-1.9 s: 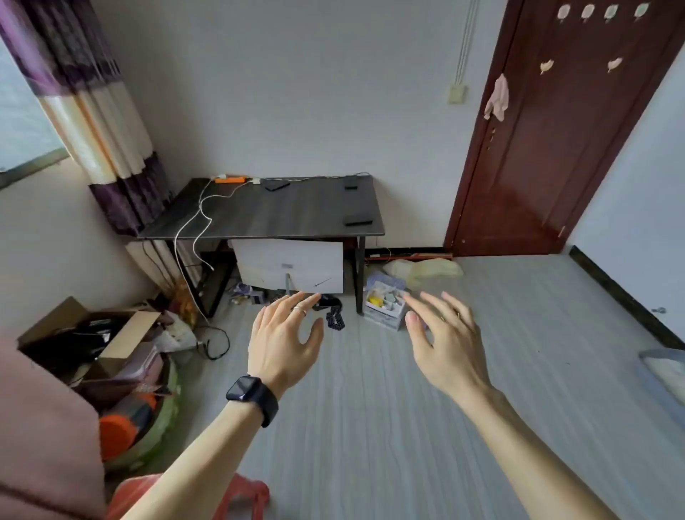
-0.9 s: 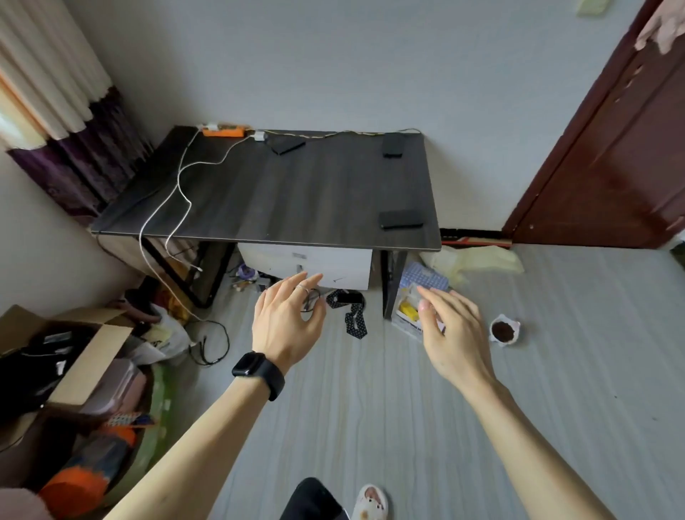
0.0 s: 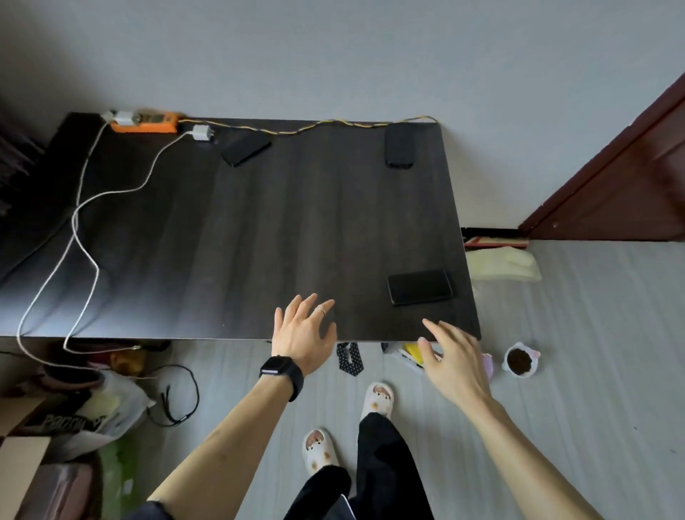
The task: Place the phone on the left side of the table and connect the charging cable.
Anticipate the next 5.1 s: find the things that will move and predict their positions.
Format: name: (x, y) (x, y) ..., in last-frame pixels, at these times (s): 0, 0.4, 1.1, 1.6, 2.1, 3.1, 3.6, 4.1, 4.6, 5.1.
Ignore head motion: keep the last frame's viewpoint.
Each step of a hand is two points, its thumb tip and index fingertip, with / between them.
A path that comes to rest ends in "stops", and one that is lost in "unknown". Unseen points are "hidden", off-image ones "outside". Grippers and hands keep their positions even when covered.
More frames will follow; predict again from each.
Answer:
black smartphone with silver edge: (420, 287) (418, 287) (406, 304) (332, 297) (183, 305) outside (1, 305) (55, 290) (63, 292) (47, 304)
left hand: (331, 324)/(329, 299) (338, 315)/(330, 286) (341, 318)/(334, 294) (298, 277)/(305, 270) (97, 333)/(106, 320) outside outside (4, 286)/outside (11, 285)/outside (36, 199)/(30, 188)
right hand: (425, 340)/(427, 319) (423, 302)/(435, 263) (408, 314)/(424, 291) (341, 306)/(330, 263) (161, 294)/(164, 291) outside/(6, 272) outside (8, 317)/(17, 304) (10, 323)/(14, 305) (37, 206)/(50, 191)

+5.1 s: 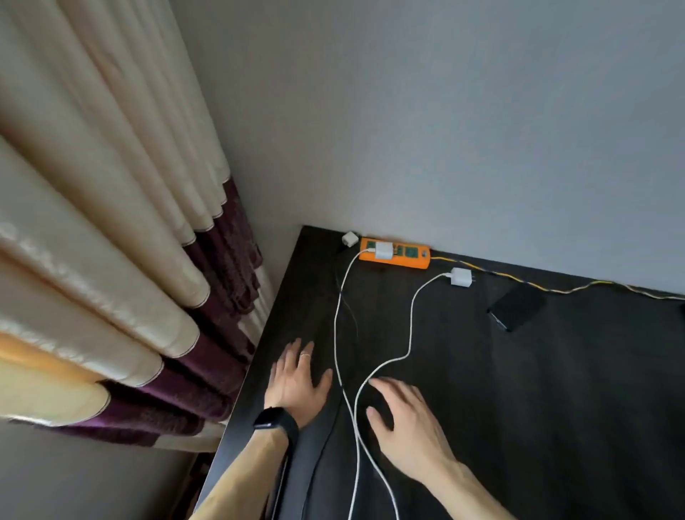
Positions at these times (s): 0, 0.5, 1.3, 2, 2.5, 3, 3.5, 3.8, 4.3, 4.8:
small white charger plug: (350, 239) (350, 239) (350, 239) (348, 248) (397, 239) (393, 242) stops
black multi-head charging cable: (330, 434) (330, 434) (330, 434) (369, 326) (388, 314) (389, 312) (381, 314) (382, 315) (382, 320) (366, 361)
left hand: (329, 369)/(308, 342) (326, 311)/(318, 291) (324, 312)/(318, 291) (324, 311)/(315, 288) (325, 310)/(317, 288) (325, 310)/(316, 288) (325, 309)/(316, 288) (325, 310)/(316, 289) (325, 312)/(316, 290) (331, 347)/(326, 325)
right hand: (370, 408)/(369, 376) (379, 276)/(385, 250) (404, 274)/(398, 254) (353, 260)/(342, 246) (399, 238)/(398, 232) (395, 239)/(392, 233) (391, 244)/(389, 237) (386, 244)/(386, 239) (394, 248)/(397, 233) (402, 362)/(395, 353)

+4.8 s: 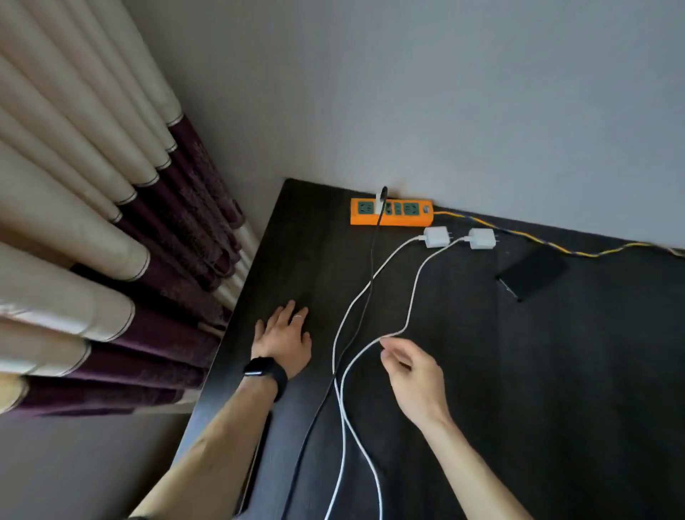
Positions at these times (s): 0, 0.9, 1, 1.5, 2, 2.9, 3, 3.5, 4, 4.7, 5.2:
black smartphone with silver edge: (254, 466) (254, 439) (246, 455) outside (157, 453) (116, 486) (92, 501) outside outside outside outside
black multi-head charging cable: (342, 354) (297, 468) (285, 475) (239, 503) outside outside outside outside outside outside outside
left hand: (306, 332)/(303, 305) outside/(200, 472) outside/(217, 519) outside outside outside outside outside outside outside outside
right hand: (385, 356)/(378, 344) outside outside outside outside outside outside outside outside outside outside

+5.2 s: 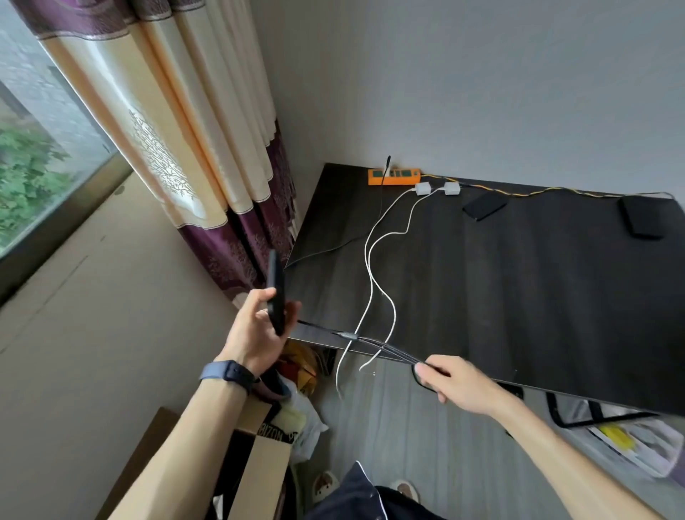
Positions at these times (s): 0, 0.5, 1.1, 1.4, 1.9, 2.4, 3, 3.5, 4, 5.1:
black smartphone with silver edge: (276, 292) (305, 294) (337, 321) (336, 323) (322, 319) (291, 318) (298, 326) (316, 331) (309, 320) (320, 350)
black multi-head charging cable: (369, 342) (372, 339) (367, 325) (369, 324) (373, 347) (370, 411) (351, 345) (350, 345) (349, 354) (337, 428)
left hand: (276, 291)/(289, 298) (307, 304)/(317, 307) (340, 320)/(365, 328) (340, 320)/(362, 335) (334, 331)/(320, 333) (290, 331)/(290, 322) (301, 337)/(313, 333) (318, 341)/(317, 334) (320, 340)/(291, 297) (312, 370)/(302, 305)
right hand: (417, 363)/(429, 387) (385, 329)/(387, 339) (370, 316)/(374, 317) (376, 318)/(377, 318) (373, 346)/(379, 348) (353, 360)/(346, 375) (349, 348)/(346, 343) (346, 344)/(345, 346) (348, 350)/(348, 356) (338, 365)/(342, 372)

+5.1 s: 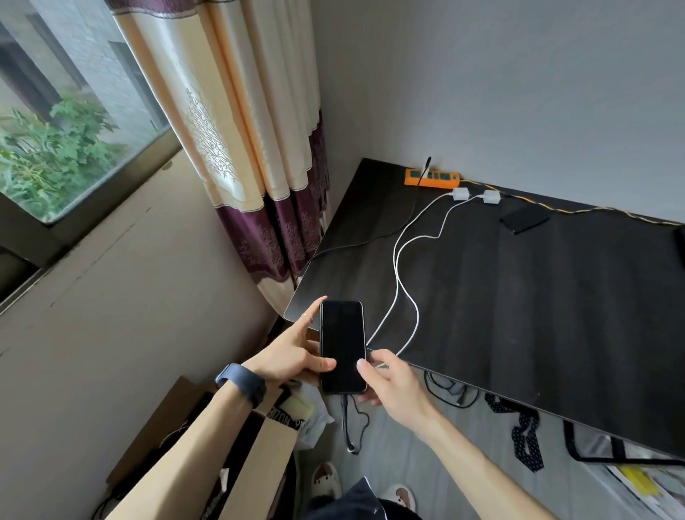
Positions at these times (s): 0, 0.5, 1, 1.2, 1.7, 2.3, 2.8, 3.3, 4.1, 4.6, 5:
black smartphone with silver edge: (342, 345) (317, 366) (327, 301) (332, 287) (336, 285) (336, 285) (336, 285) (342, 289) (349, 281) (344, 282) (336, 284)
black multi-head charging cable: (348, 423) (313, 440) (354, 242) (354, 242) (354, 242) (336, 270) (353, 264) (362, 226) stops
left hand: (333, 364)/(329, 299) (340, 362)/(312, 340) (343, 313)/(317, 296) (347, 294)/(318, 273) (317, 267)/(307, 258) (303, 304)/(292, 306) (323, 281)/(317, 283) (346, 286)/(333, 274) (360, 277)/(340, 258) (354, 293)/(332, 274) (338, 299)/(320, 280)
right hand: (359, 363)/(362, 370) (335, 397)/(331, 394) (366, 336)/(368, 321) (369, 320)/(372, 299) (342, 301)/(361, 285) (327, 308)/(342, 281) (334, 309)/(344, 284) (353, 281)/(357, 265) (408, 187)/(414, 177) (382, 232)/(382, 220) (349, 310)/(347, 287)

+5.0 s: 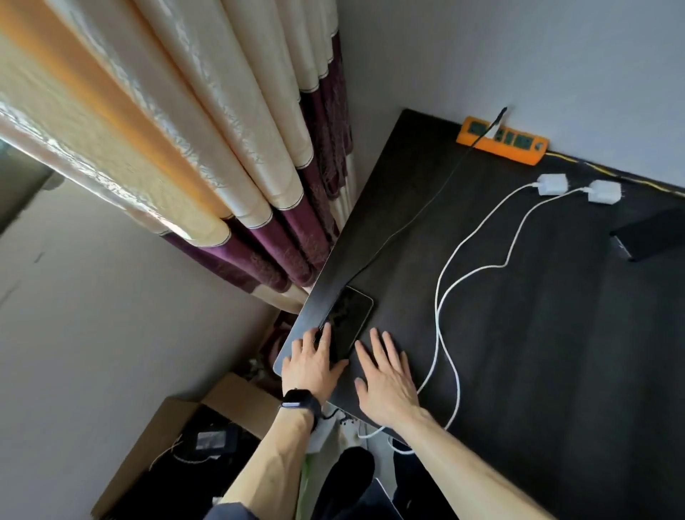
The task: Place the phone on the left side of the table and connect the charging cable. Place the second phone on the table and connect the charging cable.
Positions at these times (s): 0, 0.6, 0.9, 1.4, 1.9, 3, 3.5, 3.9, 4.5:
black smartphone with silver edge: (346, 323) (337, 318) (337, 310) stops
dark smartphone with smudged screen: (649, 235) (649, 235) (649, 235) (649, 235) (649, 235) outside (649, 393) (440, 393) (391, 349)
left hand: (345, 358)/(324, 322) (346, 352)/(319, 319) (335, 364)/(324, 323) (476, 369)/(482, 320) (657, 319)/(652, 276) outside (663, 436)/(610, 384) (404, 385)/(389, 355) (340, 354)/(336, 320)
right hand: (358, 377)/(359, 337) (371, 389)/(365, 349) (381, 393)/(383, 357) (569, 455)/(586, 418) outside outside (667, 397)/(645, 391) (456, 393)/(452, 403) (402, 344)/(406, 345)

